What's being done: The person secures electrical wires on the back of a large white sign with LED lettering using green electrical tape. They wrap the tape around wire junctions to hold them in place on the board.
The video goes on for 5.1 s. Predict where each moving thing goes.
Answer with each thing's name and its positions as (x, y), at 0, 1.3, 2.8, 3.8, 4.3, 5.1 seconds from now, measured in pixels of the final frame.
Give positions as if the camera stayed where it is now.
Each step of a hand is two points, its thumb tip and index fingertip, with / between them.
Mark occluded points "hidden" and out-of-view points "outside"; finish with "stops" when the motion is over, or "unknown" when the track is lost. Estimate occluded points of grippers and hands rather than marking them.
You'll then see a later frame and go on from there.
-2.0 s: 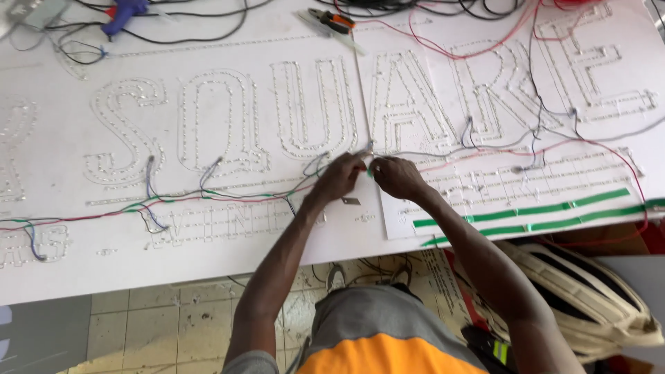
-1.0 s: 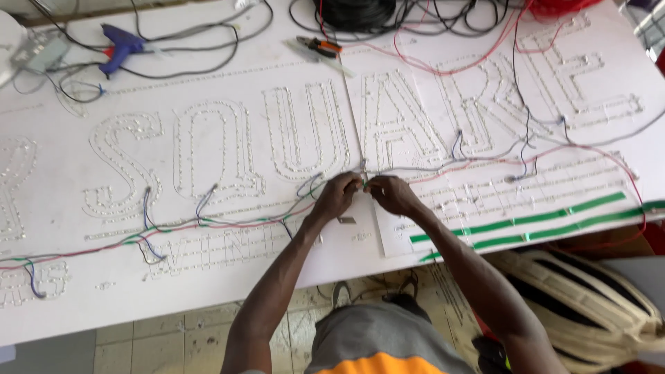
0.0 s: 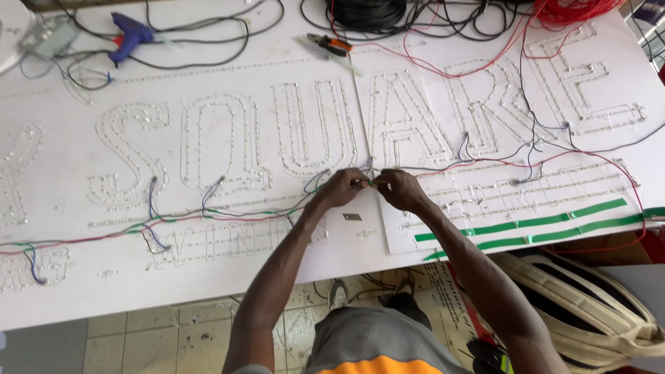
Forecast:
green tape strip: (435, 256) (435, 256) (430, 248) (440, 232) (408, 225) (403, 220)
long red wire: (372, 184) (391, 189) (408, 181) (408, 181) (408, 181) (396, 191)
left hand: (366, 182)/(370, 182) (372, 190)/(371, 195) (432, 253)/(431, 254) (454, 226)/(457, 233) (410, 226)/(405, 193) (399, 195)/(404, 195)
right hand: (376, 185)/(374, 188) (412, 185)/(411, 186) (450, 246)/(447, 243) (472, 238)/(474, 237) (419, 229)/(422, 231) (411, 212)/(408, 218)

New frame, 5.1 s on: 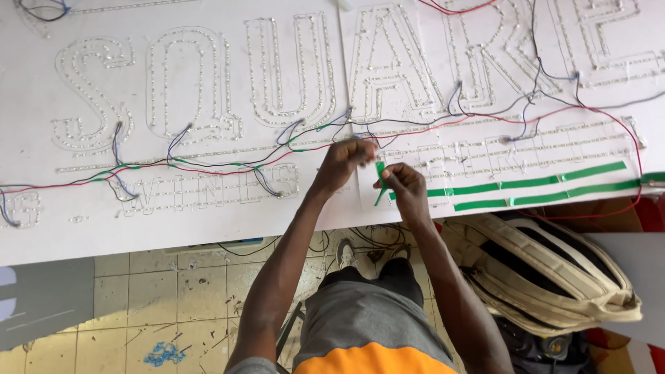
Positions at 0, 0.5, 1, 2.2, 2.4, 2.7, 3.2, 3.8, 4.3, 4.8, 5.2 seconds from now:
green tape strip: (382, 179) (409, 165) (402, 154) (390, 148) (396, 134) (393, 135) (392, 127) (397, 140) (404, 122) (405, 139) (401, 140)
long red wire: (376, 148) (393, 137) (393, 140) (393, 136) (392, 135) (392, 137) (393, 142) (391, 128) (397, 134) (393, 143) (396, 140)
left hand: (372, 151)/(377, 152) (398, 142)/(397, 134) (392, 141)/(392, 122) (390, 139)/(394, 137) (388, 145)/(391, 143) (389, 148)/(393, 148) (387, 156)/(396, 144) (391, 129)/(399, 127) (393, 143)/(398, 146) (387, 156)/(397, 142) (396, 140)/(399, 146)
right hand: (383, 170)/(381, 176) (408, 151)/(406, 152) (397, 140)/(395, 141) (398, 140)/(395, 142) (403, 123)/(398, 123) (399, 125)/(398, 133) (401, 125)/(401, 117) (399, 139)/(395, 138) (406, 113)/(404, 116) (416, 113)/(417, 95) (407, 132)/(402, 120)

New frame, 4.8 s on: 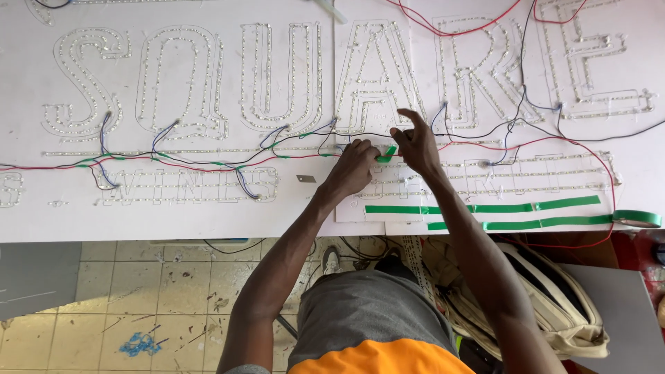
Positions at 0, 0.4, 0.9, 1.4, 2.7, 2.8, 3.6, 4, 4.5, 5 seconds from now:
green tape strip: (387, 155) (379, 155) (376, 157) (382, 145) (379, 163) (378, 164) (381, 146) (379, 167) (382, 167) (367, 152)
left hand: (367, 170)/(378, 158) (374, 155)/(377, 162) (370, 154)/(372, 163) (370, 158)/(375, 162) (378, 156)/(377, 164) (376, 154)/(372, 164) (380, 166)/(384, 162) (380, 169)/(380, 169) (377, 164)/(385, 161) (373, 152)/(376, 162)
right hand: (394, 132)/(398, 114) (385, 148)/(380, 137) (379, 152)/(377, 147) (381, 138)/(383, 149) (384, 160)/(380, 157) (383, 158)/(377, 159) (382, 148)/(380, 153) (383, 161)/(379, 149) (387, 159)/(387, 148) (383, 165)/(376, 161)

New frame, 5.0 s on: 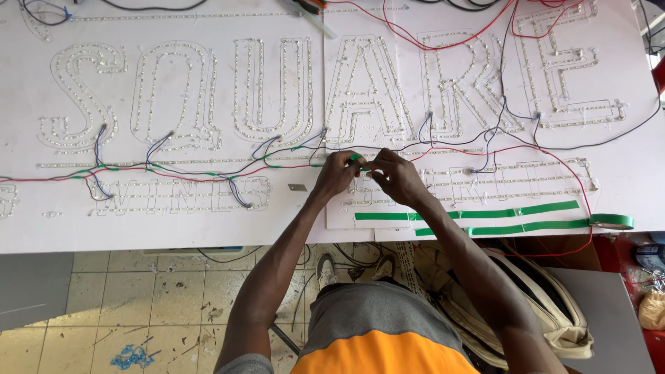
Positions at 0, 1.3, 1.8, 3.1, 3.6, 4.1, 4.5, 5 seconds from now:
green tape strip: (356, 160) (358, 159) (363, 169) (367, 164) (366, 175) (363, 169) (367, 167) (369, 179)
left hand: (362, 160)/(366, 169) (364, 163)/(363, 169) (358, 164)/(366, 161) (364, 167)/(366, 165) (362, 172)/(367, 169) (365, 170)/(363, 157) (364, 166)/(369, 166) (368, 177)/(368, 177)
right hand: (372, 173)/(365, 169) (365, 169)/(362, 168) (370, 168)/(371, 168) (372, 152)/(377, 134) (372, 174)/(369, 172) (369, 172)/(369, 169) (372, 166)/(372, 164) (375, 180)/(374, 181)

